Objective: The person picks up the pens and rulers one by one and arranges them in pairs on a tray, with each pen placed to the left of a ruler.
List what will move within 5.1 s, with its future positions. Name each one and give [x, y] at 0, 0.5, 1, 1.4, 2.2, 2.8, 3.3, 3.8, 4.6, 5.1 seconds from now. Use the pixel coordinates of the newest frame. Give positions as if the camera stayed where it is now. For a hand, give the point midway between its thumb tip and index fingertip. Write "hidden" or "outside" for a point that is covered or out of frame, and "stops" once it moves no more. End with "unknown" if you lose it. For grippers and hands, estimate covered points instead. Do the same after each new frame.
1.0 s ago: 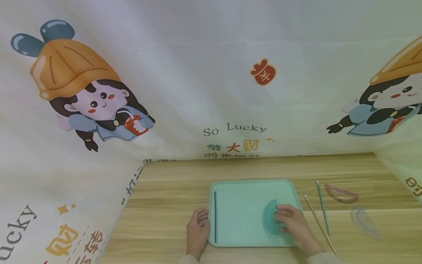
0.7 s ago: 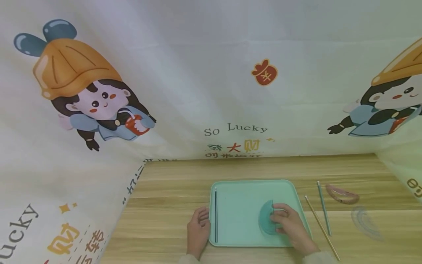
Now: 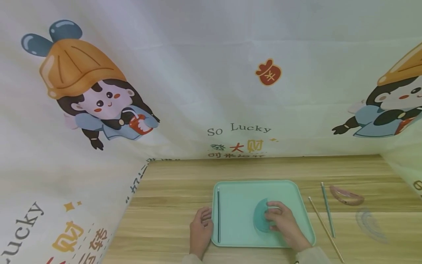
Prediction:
teal protractor: [261, 216] [251, 215] [245, 214] [239, 213] [232, 213] stops
right hand: [257, 203] [248, 203] [241, 202] [236, 202] [229, 202] [228, 202] [230, 202] stops

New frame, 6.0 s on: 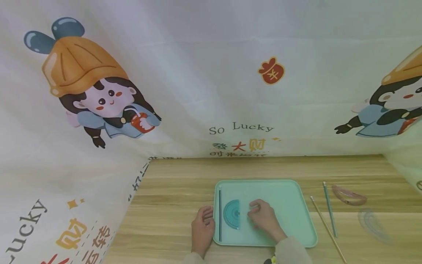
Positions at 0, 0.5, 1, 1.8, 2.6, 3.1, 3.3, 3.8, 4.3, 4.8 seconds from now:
right hand: [242, 204] [248, 205] [256, 206] [268, 207] [278, 208] [289, 209] [292, 210] [303, 213] [317, 221] [326, 228]

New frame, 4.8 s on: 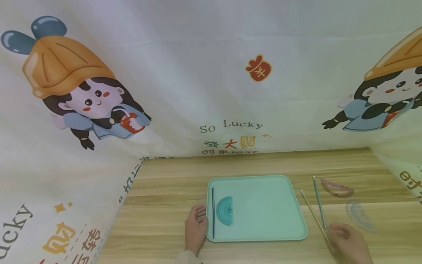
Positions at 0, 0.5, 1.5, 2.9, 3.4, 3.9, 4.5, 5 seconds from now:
yellow pencil: [316, 221] [316, 221] [314, 221] [315, 221] [313, 223] [312, 223] [311, 223] [307, 220]
right hand: [316, 221] [313, 226] [310, 230] [309, 232] [309, 232] [307, 230] [306, 229] [302, 227]

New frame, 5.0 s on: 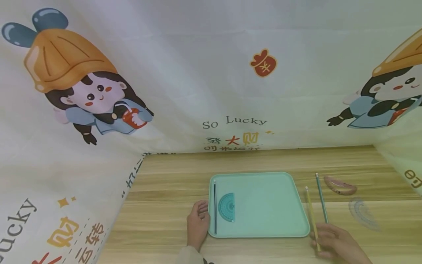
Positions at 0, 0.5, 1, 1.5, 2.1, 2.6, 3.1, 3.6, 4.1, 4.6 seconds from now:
yellow pencil: [313, 219] [308, 217] [299, 216] [290, 214] [282, 210] [275, 208] [268, 207] [260, 208] [253, 207] [248, 206]
right hand: [305, 225] [299, 224] [292, 223] [284, 219] [275, 216] [268, 216] [262, 215] [254, 214] [247, 213] [243, 213]

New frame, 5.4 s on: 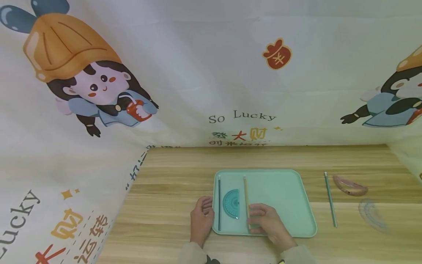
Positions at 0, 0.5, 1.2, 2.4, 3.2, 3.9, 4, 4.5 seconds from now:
right hand: [241, 208] [240, 207] [239, 208] [239, 209] [238, 209] [242, 207] [243, 207] [250, 207]

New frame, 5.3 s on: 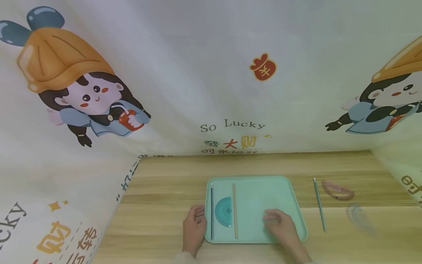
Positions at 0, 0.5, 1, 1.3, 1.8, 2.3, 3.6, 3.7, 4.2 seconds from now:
right hand: [257, 212] [264, 214] [271, 216] [276, 217] [289, 215] [303, 211] [324, 208] [326, 208] [332, 204]

